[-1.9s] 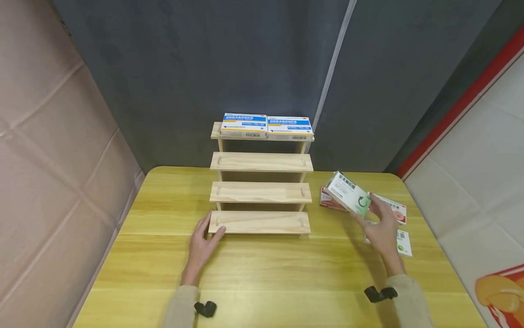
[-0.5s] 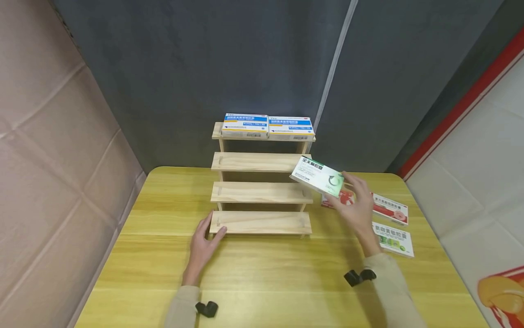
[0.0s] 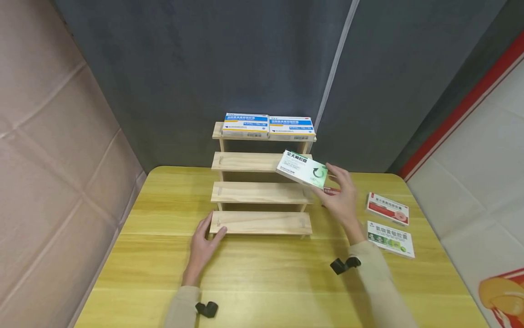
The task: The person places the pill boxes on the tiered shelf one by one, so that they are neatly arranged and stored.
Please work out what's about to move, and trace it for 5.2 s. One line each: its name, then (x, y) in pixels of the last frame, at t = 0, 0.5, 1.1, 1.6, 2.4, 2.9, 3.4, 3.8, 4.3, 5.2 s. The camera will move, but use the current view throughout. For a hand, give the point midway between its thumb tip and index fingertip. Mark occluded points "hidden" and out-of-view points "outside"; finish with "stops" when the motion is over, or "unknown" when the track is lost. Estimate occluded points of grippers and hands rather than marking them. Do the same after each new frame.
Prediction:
white and green pill box with ring logo: (302, 169) (287, 164) (266, 161) (253, 160) (245, 160) stops
right hand: (320, 176) (304, 169) (283, 164) (267, 161) (260, 159) (271, 161) (287, 166) (304, 164) (330, 165) (354, 178)

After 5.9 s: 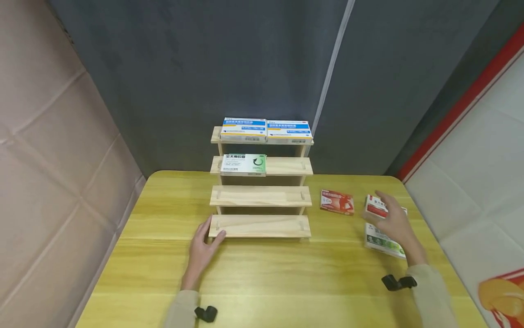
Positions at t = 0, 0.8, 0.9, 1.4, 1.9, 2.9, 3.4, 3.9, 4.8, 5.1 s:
white pill box with green picture stripe: (385, 241) (385, 241) (385, 241) (388, 241) (388, 243) (385, 225) (379, 211) (367, 200) (337, 187) (328, 181)
right hand: (371, 203) (386, 232) (386, 235) (393, 245) (400, 251) (403, 234) (399, 220) (385, 211) (355, 195) (346, 188)

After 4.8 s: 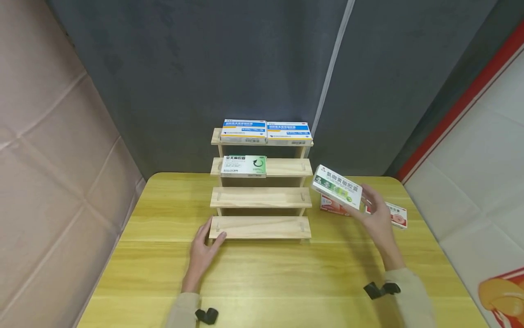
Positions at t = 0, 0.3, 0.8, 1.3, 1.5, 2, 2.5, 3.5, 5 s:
white pill box with green picture stripe: (337, 188) (328, 181) (313, 171) (302, 166) (300, 164) (292, 167) stops
right hand: (355, 196) (346, 189) (331, 177) (320, 170) (317, 168) (309, 168) (307, 166) (336, 174) (347, 205)

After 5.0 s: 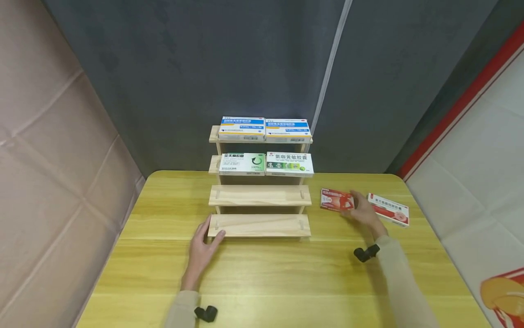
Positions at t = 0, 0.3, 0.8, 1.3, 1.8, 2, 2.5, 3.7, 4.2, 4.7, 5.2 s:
red pill box: (337, 200) (336, 201) (335, 198) (342, 193) (341, 191) (339, 195) (337, 196) (312, 200) (300, 198) (289, 197) (276, 198)
right hand: (348, 203) (348, 204) (349, 203) (356, 199) (356, 197) (355, 200) (352, 203) (328, 205) (315, 202) (303, 199) (289, 200)

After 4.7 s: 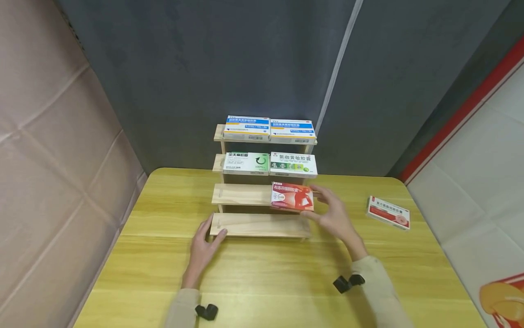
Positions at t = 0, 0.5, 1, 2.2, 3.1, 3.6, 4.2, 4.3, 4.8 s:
red pill box: (292, 198) (279, 198) (265, 198) (244, 193) stops
right hand: (306, 200) (293, 201) (278, 201) (256, 194) (263, 196) (277, 198) (299, 201) (303, 201) (328, 200)

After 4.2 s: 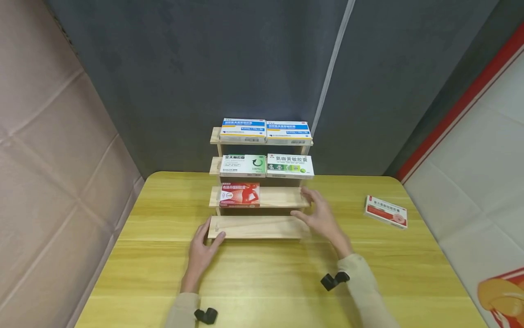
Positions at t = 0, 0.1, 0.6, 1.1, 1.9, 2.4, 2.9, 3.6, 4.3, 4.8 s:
white pill box with red stripe: (386, 211) (386, 211) (386, 211) (386, 211) (386, 211) (386, 211) (386, 211) (384, 212) (385, 208) (377, 202)
right hand: (297, 202) (300, 202) (325, 201) (351, 201) (378, 206) (388, 210) (392, 213) (396, 222) (400, 220) (392, 215)

